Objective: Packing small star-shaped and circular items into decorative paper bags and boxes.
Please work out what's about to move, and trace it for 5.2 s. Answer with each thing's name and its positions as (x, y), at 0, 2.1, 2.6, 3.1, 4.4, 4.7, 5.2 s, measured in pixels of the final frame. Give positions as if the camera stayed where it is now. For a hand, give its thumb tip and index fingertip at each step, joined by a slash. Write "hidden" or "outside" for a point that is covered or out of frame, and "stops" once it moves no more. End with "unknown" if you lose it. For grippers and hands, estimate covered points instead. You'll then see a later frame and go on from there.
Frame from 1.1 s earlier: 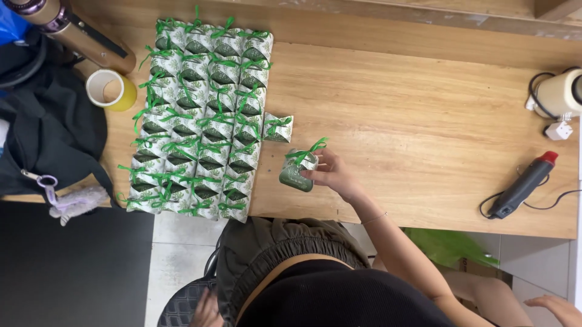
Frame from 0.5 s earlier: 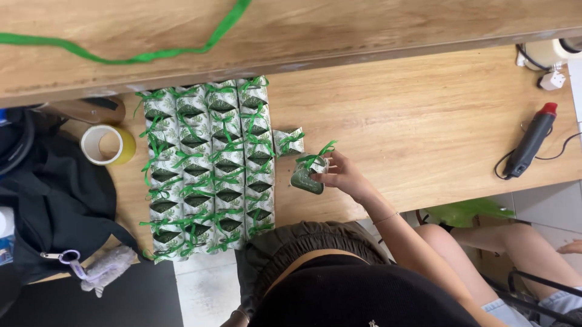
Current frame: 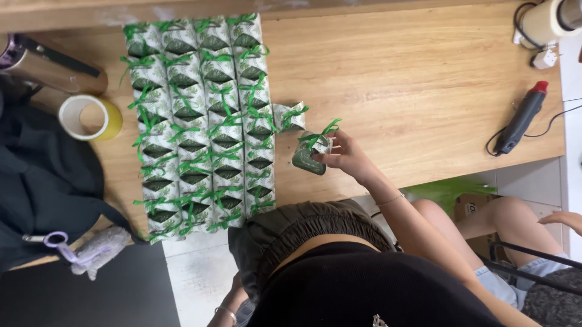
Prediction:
green leaf-print paper gift box: (312, 154) (310, 145) (310, 145) (315, 146) (315, 183) (313, 186) (319, 183)
green ribbon: (320, 137) (317, 141) (317, 141) (328, 139) (322, 178) (320, 181) (322, 175)
right hand: (318, 158)/(321, 139) (355, 187)/(353, 176) (334, 161)/(337, 149) (315, 136)/(326, 137) (317, 175)/(317, 172) (315, 176)/(316, 171) (325, 158)/(322, 157)

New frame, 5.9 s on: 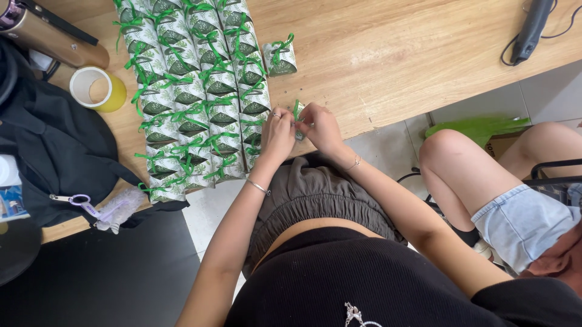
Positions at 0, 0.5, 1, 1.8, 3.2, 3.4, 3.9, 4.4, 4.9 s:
green leaf-print paper gift box: (297, 126) (299, 128) (299, 131) (308, 125) (276, 122) (271, 124) (260, 126) (260, 126) (276, 110)
green ribbon: (296, 112) (297, 113) (296, 116) (305, 108) (285, 138) (247, 132) (86, 112) (138, 116) (128, 124)
left hand: (293, 126)/(291, 123) (296, 128)/(295, 124) (295, 123)/(290, 125) (303, 122)/(295, 125) (282, 143)/(286, 147) (212, 148)/(226, 158) (70, 138)/(85, 135) (139, 160)/(132, 163) (258, 118)/(253, 108)
right hand: (300, 123)/(306, 115) (303, 124)/(306, 121) (303, 123)/(305, 119) (313, 115)/(313, 115) (292, 125)/(294, 125) (277, 122)/(281, 125) (112, 29)/(108, 33) (265, 84)/(261, 81) (299, 103)/(296, 93)

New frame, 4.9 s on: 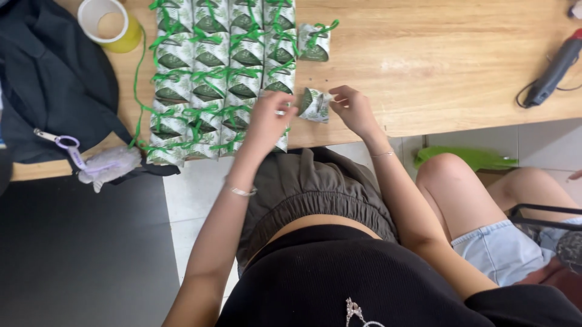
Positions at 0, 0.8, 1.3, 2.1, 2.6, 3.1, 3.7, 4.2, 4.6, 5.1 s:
green leaf-print paper gift box: (316, 105) (335, 109) (338, 102) (351, 101) (359, 97) (347, 102) (422, 104) stops
clear printed plastic sachet: hidden hidden hidden hidden (330, 104) (326, 103) (345, 86) (337, 78) (343, 87) (347, 89)
left hand: (293, 109)/(290, 98) (321, 110)/(322, 107) (327, 116)/(320, 95) (335, 128)/(327, 113) (338, 123)/(323, 115) (332, 147)/(318, 127) (336, 97)/(323, 90) (338, 87)/(336, 79) (340, 86)/(340, 79) (339, 84)/(337, 73)
right hand: (333, 103)/(332, 92) (333, 98)/(332, 101) (331, 101)/(329, 102) (333, 112)/(340, 103) (362, 105)/(361, 98) (332, 114)/(344, 98) (354, 95)/(355, 86) (360, 91)/(356, 75) (372, 88)/(366, 89) (380, 86)/(372, 86)

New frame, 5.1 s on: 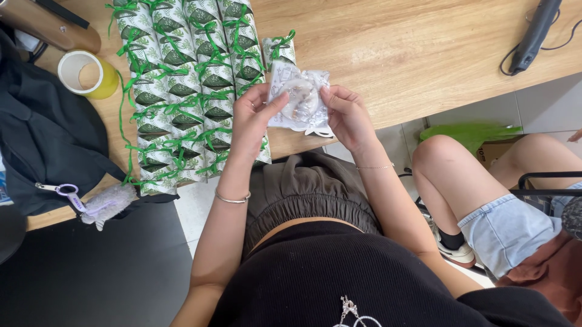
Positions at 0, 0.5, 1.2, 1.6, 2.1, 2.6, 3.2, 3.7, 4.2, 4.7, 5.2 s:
clear printed plastic sachet: (298, 98) (300, 141) (298, 115) (283, 108) (284, 112) (242, 97) (265, 152) (270, 146) (265, 161) (269, 164) (271, 161)
round white wax disc with dried flowers: (301, 98) (303, 150) (293, 117) (281, 103) (285, 106) (304, 93) (293, 96) (292, 100) (291, 100) (289, 104) (283, 101)
left hand: (283, 97)/(282, 86) (299, 143)/(301, 122) (298, 130)/(297, 118) (274, 123)/(271, 106) (269, 109)/(268, 114) (215, 92)/(221, 82) (296, 103)/(274, 74) (278, 91)/(274, 85) (297, 125)/(269, 67) (300, 133)/(283, 75) (301, 128)/(279, 81)
right hand: (328, 90)/(320, 92) (305, 135)/(297, 116) (318, 96)/(319, 87) (329, 104)/(324, 106) (313, 112)/(308, 101) (320, 100)/(316, 93) (311, 109)/(310, 96) (308, 111)/(307, 99) (311, 109)/(306, 96) (308, 113)/(302, 95) (313, 102)/(304, 81)

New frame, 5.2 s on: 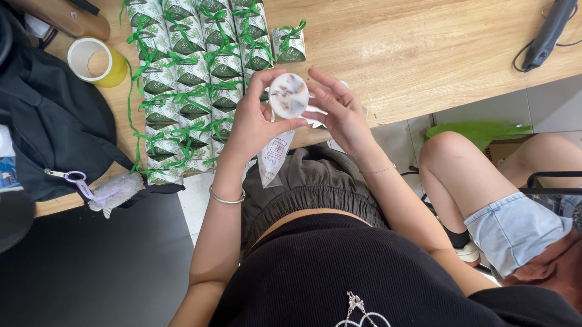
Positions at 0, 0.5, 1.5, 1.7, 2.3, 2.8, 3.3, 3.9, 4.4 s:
clear printed plastic sachet: (275, 156) (282, 157) (286, 147) (286, 148) (292, 159) (265, 165) (274, 168) (276, 156) (285, 154)
round white wax disc with dried flowers: (288, 95) (289, 94) (309, 84) (309, 85) (311, 92) (322, 101) (322, 109) (303, 86) (294, 81)
left hand: (306, 123)/(285, 74) (313, 113)/(279, 75) (297, 96)/(281, 66) (294, 95)/(280, 73) (317, 112)/(298, 71) (307, 127)/(296, 68) (324, 135)/(313, 69) (317, 113)/(292, 56) (311, 109)/(285, 57)
right hand: (319, 97)/(310, 75) (288, 125)/(291, 79) (332, 87)/(320, 68) (333, 86)/(317, 68) (338, 82)/(316, 76) (345, 75)/(303, 90) (339, 79)/(296, 94) (340, 80)/(309, 76) (303, 107)/(297, 87)

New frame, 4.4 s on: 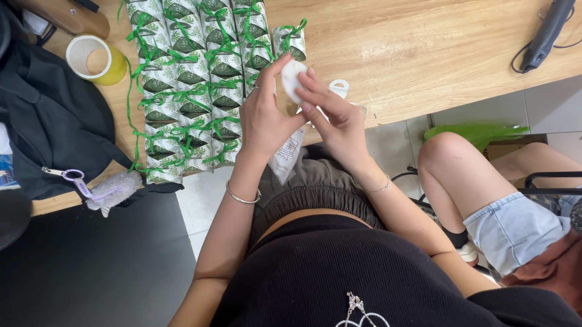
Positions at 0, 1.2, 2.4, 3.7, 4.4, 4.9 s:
clear printed plastic sachet: (286, 154) (294, 158) (273, 138) (272, 69) (274, 91) (279, 145)
round white wax disc with dried flowers: (296, 82) (311, 90) (314, 65) outside stops
left hand: (312, 109)/(287, 57) (321, 113)/(300, 64) (295, 91)/(282, 64) (246, 26)/(246, 55) (251, 79)/(244, 90) (280, 125)/(248, 80)
right hand: (305, 107)/(299, 88) (326, 93)/(321, 74) (333, 53)/(325, 47) (288, 68)/(283, 40) (287, 115)/(276, 107) (296, 148)/(291, 145)

